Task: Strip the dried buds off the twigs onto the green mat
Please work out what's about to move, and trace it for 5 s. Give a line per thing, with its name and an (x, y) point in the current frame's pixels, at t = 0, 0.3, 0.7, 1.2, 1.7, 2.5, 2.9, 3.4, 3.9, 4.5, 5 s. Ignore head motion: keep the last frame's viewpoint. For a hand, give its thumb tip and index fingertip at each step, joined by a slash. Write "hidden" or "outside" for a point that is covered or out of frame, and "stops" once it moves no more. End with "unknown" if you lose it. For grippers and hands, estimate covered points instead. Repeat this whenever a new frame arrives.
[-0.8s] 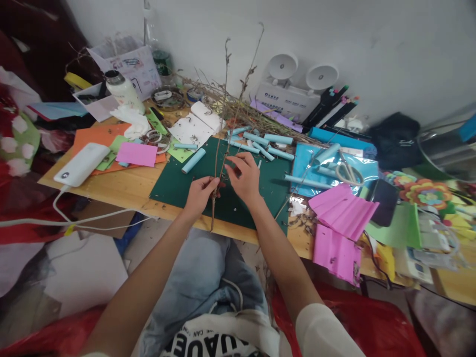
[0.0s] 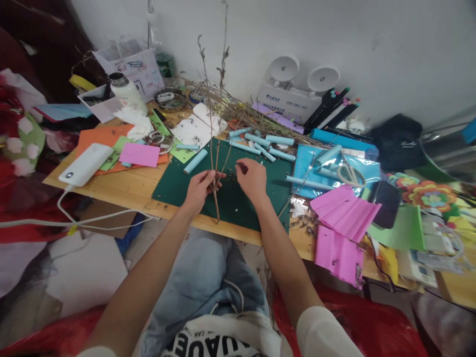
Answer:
forked dried twig: (218, 144) (218, 144) (218, 148) (218, 148) (225, 145) (223, 145) (220, 152) (220, 163) (215, 161) (220, 167) (215, 167)
left hand: (216, 171)/(220, 176) (217, 172)/(220, 176) (218, 168)/(221, 177) (213, 165)/(219, 169) (216, 172)/(220, 174) (214, 171)/(217, 172) (209, 179)/(211, 183) (210, 187)/(212, 190) (201, 185)/(205, 185) (204, 191)/(207, 198) (203, 192)/(205, 194)
right hand: (237, 164)/(235, 164) (231, 168)/(225, 167) (218, 176)/(217, 174) (234, 164)/(232, 168) (233, 164)/(229, 162) (235, 164)/(235, 168) (236, 164)/(236, 154) (229, 168)/(225, 168) (237, 163)/(237, 167) (229, 169)/(224, 173) (240, 161)/(241, 158)

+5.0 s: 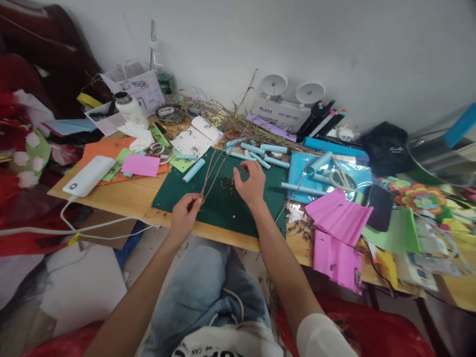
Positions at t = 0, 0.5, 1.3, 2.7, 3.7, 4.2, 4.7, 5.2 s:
forked dried twig: (213, 176) (217, 177) (220, 177) (205, 211) (200, 214) (196, 219) stops
left hand: (201, 200)/(204, 202) (206, 203)/(207, 209) (204, 204)/(205, 210) (186, 238)/(191, 241) (180, 248)/(183, 258) (173, 256)/(180, 258) (173, 263)/(172, 271) (174, 262)/(173, 265)
right hand: (236, 169)/(237, 166) (234, 171)/(231, 172) (239, 166)/(241, 158) (230, 169)/(230, 170) (229, 176)/(225, 175) (233, 173)/(236, 186) (226, 179)/(221, 170) (222, 181)/(218, 178)

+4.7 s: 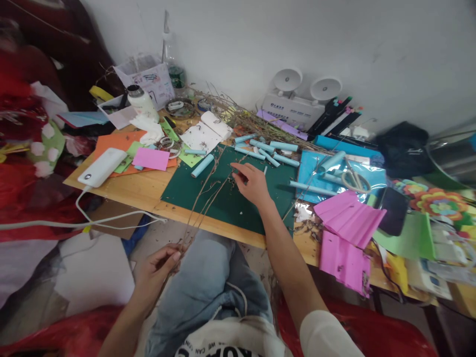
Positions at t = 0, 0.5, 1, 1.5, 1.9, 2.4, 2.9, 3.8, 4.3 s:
forked dried twig: (201, 213) (201, 211) (202, 211) (202, 205) (203, 205) (200, 205) (198, 206) (196, 207) (205, 204)
left hand: (181, 254)/(180, 262) (182, 253)/(181, 257) (185, 249)/(185, 255) (187, 246)/(187, 254) (187, 244)/(185, 256) (186, 246)/(185, 254) (183, 246)/(183, 254) (182, 245)/(182, 254) (188, 250)/(188, 259)
right hand: (235, 174)/(230, 165) (230, 176)/(226, 173) (233, 175)/(229, 177) (231, 177)/(231, 181) (241, 168)/(239, 171) (239, 166)/(240, 165) (241, 166)/(239, 166) (228, 193)/(231, 165) (237, 167)/(238, 160)

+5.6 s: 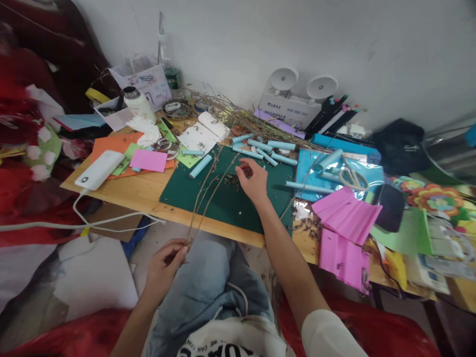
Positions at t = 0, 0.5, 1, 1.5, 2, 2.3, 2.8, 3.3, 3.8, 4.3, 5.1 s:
forked dried twig: (202, 206) (203, 207) (202, 207) (210, 211) (209, 209) (206, 210) (202, 208) (213, 201) (222, 188) (225, 184) (223, 182)
left hand: (187, 249)/(186, 258) (188, 250)/(188, 258) (186, 250)/(185, 260) (181, 248)/(187, 254) (182, 253)/(184, 245) (178, 251)/(182, 245) (175, 250)/(178, 244) (191, 228)/(193, 224) (199, 205)/(204, 207) (208, 212)/(206, 205) (204, 205)/(205, 202)
right hand: (238, 168)/(237, 161) (233, 171)/(230, 172) (242, 167)/(242, 173) (250, 161)/(245, 157) (241, 165)/(240, 170) (235, 167)/(233, 171) (244, 173)/(233, 172) (242, 167)/(237, 164) (237, 168)/(235, 162) (235, 169)/(234, 169) (230, 174)/(229, 178)

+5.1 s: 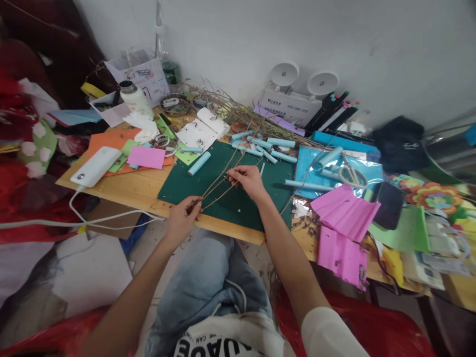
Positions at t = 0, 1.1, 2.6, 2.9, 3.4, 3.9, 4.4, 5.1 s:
forked dried twig: (222, 179) (220, 179) (224, 175) (225, 176) (224, 175) (225, 184) (224, 186) (218, 196)
left hand: (202, 203)/(203, 200) (202, 203)/(204, 201) (205, 206)/(206, 202) (205, 206)/(206, 204) (205, 205)/(206, 202) (205, 210)/(206, 208) (202, 216)/(203, 214) (206, 229)/(206, 229)
right hand: (228, 171)/(228, 176) (238, 165)/(233, 165) (238, 166)/(233, 162) (238, 166)/(235, 168) (238, 166)/(238, 171) (240, 162)/(243, 152) (243, 161)/(244, 172) (232, 167)/(232, 173)

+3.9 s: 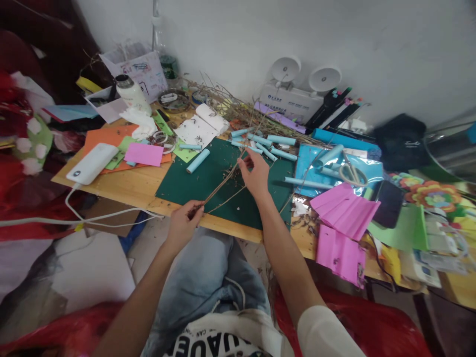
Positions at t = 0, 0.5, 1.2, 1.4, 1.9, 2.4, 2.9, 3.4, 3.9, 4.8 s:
forked dried twig: (224, 181) (223, 184) (216, 194) (215, 193) (209, 184) (204, 182) (203, 148) (223, 147) (223, 147) (229, 150)
left hand: (203, 208)/(205, 206) (200, 214)/(201, 212) (205, 227)/(205, 227) (203, 225)/(202, 226) (194, 219)/(193, 219) (187, 220)/(186, 222) (210, 182)/(207, 183) (227, 172)/(220, 166) (228, 171)/(219, 167) (231, 176)/(218, 170)
right hand: (239, 159)/(242, 150) (242, 159)/(243, 170) (231, 165)/(231, 170) (228, 166)/(228, 172) (233, 163)/(234, 175) (235, 164)/(232, 170) (228, 173)/(231, 181) (227, 175)/(231, 184) (229, 168)/(228, 170) (230, 167)/(229, 170)

